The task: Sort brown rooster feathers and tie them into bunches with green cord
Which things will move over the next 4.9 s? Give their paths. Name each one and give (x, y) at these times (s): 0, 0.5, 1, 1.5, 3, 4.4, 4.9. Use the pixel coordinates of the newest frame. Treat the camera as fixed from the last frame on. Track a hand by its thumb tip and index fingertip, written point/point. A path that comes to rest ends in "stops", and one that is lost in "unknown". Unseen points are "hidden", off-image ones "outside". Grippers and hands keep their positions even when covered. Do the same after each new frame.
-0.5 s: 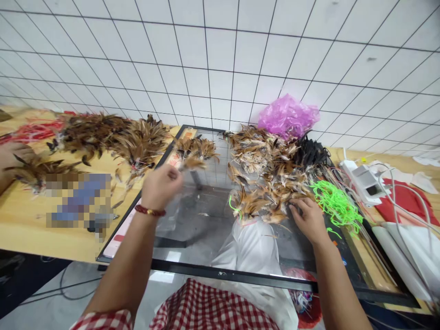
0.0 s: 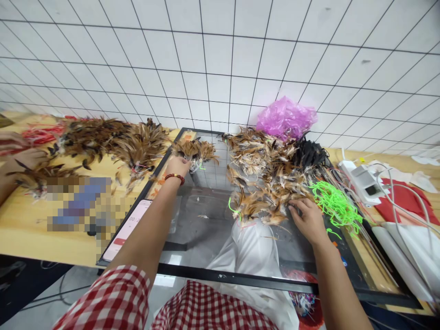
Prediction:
brown feather bunch tied with green cord: (247, 205) (248, 204) (242, 204) (244, 180) (185, 152) stops
left hand: (190, 163)/(187, 165) (239, 210)/(235, 213) (242, 219)/(238, 219) (242, 196)/(240, 198) (222, 185)/(222, 187) (252, 182)/(245, 159) (239, 194)/(236, 175)
right hand: (291, 207)/(289, 203) (291, 207)/(288, 203) (291, 207)/(289, 202) (244, 191)/(246, 200) (268, 184)/(266, 187) (351, 294)/(356, 290) unknown

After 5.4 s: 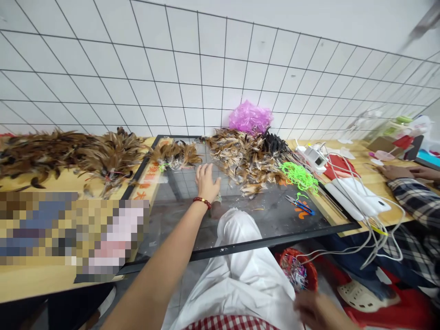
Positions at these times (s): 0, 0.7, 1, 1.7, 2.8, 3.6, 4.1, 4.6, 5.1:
small untied bunch of brown feathers: hidden hidden (258, 161) (242, 174) (239, 177) (222, 172) (230, 179) (234, 178) (225, 174)
left hand: (218, 177)/(213, 163) (212, 177)/(205, 166) (210, 176)/(204, 166) (242, 179)/(241, 181) (241, 181)/(239, 183) (225, 171)/(223, 175) (232, 181)/(232, 182) (237, 179)/(234, 181) (231, 175)/(228, 177)

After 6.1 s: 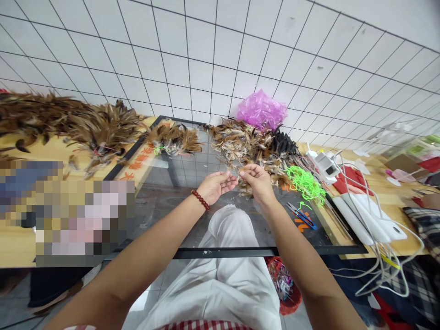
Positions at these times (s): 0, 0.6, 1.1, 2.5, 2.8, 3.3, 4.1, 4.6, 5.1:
small untied bunch of brown feathers: (232, 171) (234, 176) (238, 176) (241, 180) (237, 175) (220, 166) (233, 175) (218, 169) (229, 173)
left hand: (232, 173)/(232, 175) (234, 174)/(234, 174) (240, 181)/(238, 184) (242, 185)/(245, 188) (235, 176)/(237, 177) (227, 166)/(226, 168) (240, 180)/(236, 185) (220, 166)/(222, 167) (232, 176)/(231, 179)
right hand: (240, 172)/(245, 168) (231, 184)/(235, 165) (238, 178)/(236, 180) (237, 178)/(235, 182) (239, 178)/(238, 170) (239, 182)/(237, 184) (236, 176)/(235, 177) (230, 182)/(227, 182) (232, 179)/(232, 179)

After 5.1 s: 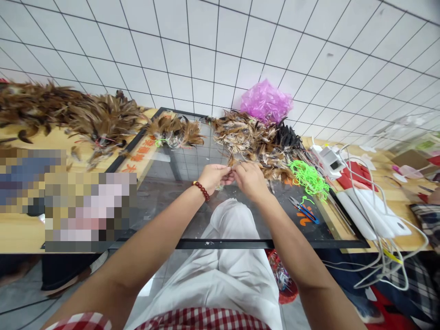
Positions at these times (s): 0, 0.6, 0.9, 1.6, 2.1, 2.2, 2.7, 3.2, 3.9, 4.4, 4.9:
small untied bunch of brown feathers: (231, 166) (238, 168) (238, 168) (240, 172) (214, 154) (213, 152) (232, 164) (234, 164) (216, 155) (225, 158) (234, 162)
left hand: (234, 169)/(233, 172) (241, 178)/(240, 180) (239, 174)/(239, 176) (241, 182)/(243, 183) (221, 155)/(221, 157) (221, 156)/(221, 157) (234, 168)/(236, 169) (239, 171)/(237, 175) (221, 155)/(221, 158) (228, 160)/(229, 163) (237, 169)/(234, 172)
right hand: (234, 173)/(234, 173) (238, 168)/(240, 174) (239, 169)/(240, 173) (238, 173)/(242, 181) (236, 158)/(235, 158) (236, 157)/(235, 158) (234, 167)/(235, 168) (236, 164)/(238, 171) (243, 161)/(242, 162) (234, 159)/(235, 163) (234, 161)/(236, 164)

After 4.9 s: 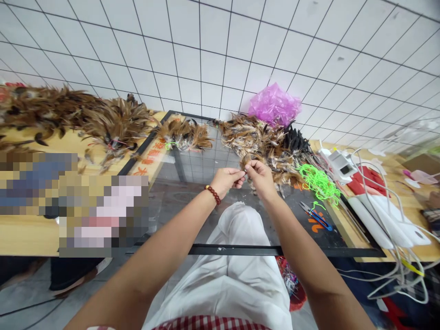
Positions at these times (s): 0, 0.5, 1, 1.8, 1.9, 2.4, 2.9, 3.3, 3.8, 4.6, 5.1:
small untied bunch of brown feathers: (245, 166) (227, 158) (239, 165) (251, 169) (245, 166) (226, 157) (226, 158) (235, 162) (242, 163) (256, 162) (243, 164)
left hand: (248, 173)/(245, 176) (233, 160)/(234, 162) (241, 165)/(241, 167) (250, 179)/(251, 181) (247, 173)/(249, 174) (231, 161)/(233, 161) (231, 161)/(232, 162) (241, 165)/(241, 168) (247, 170)/(244, 173) (252, 174)/(252, 177) (246, 168)/(244, 169)
right hand: (245, 165)/(246, 168) (251, 166)/(250, 166) (240, 171)/(244, 162) (249, 175)/(249, 171) (245, 180)/(246, 162) (256, 164)/(254, 162) (257, 157)/(256, 158) (253, 161)/(255, 164) (258, 158)/(259, 159) (249, 167)/(255, 175) (242, 175)/(247, 153)

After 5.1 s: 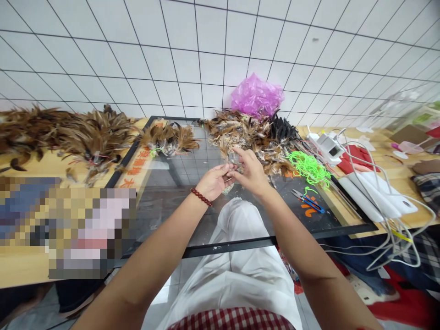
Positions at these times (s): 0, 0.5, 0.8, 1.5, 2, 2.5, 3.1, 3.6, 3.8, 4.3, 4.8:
small untied bunch of brown feathers: (229, 161) (225, 163) (213, 158) (214, 156) (211, 155) (214, 155) (227, 161) (225, 160) (226, 161) (236, 160) (216, 154)
left hand: (232, 165)/(231, 166) (228, 162)/(226, 165) (220, 158)/(219, 161) (222, 159)/(221, 162) (219, 158)/(218, 161) (222, 159)/(222, 162) (231, 166)/(230, 169) (231, 165)/(229, 169) (231, 165)/(230, 168) (238, 170)/(236, 175) (225, 161)/(225, 163)
right hand: (230, 173)/(231, 149) (233, 167)/(232, 171) (246, 167)/(246, 172) (257, 180)/(260, 186) (301, 208)/(298, 206) (242, 157)/(241, 157) (235, 167)/(230, 169) (230, 170)/(229, 160) (229, 173)/(227, 158) (234, 167)/(237, 172) (243, 158)/(240, 159)

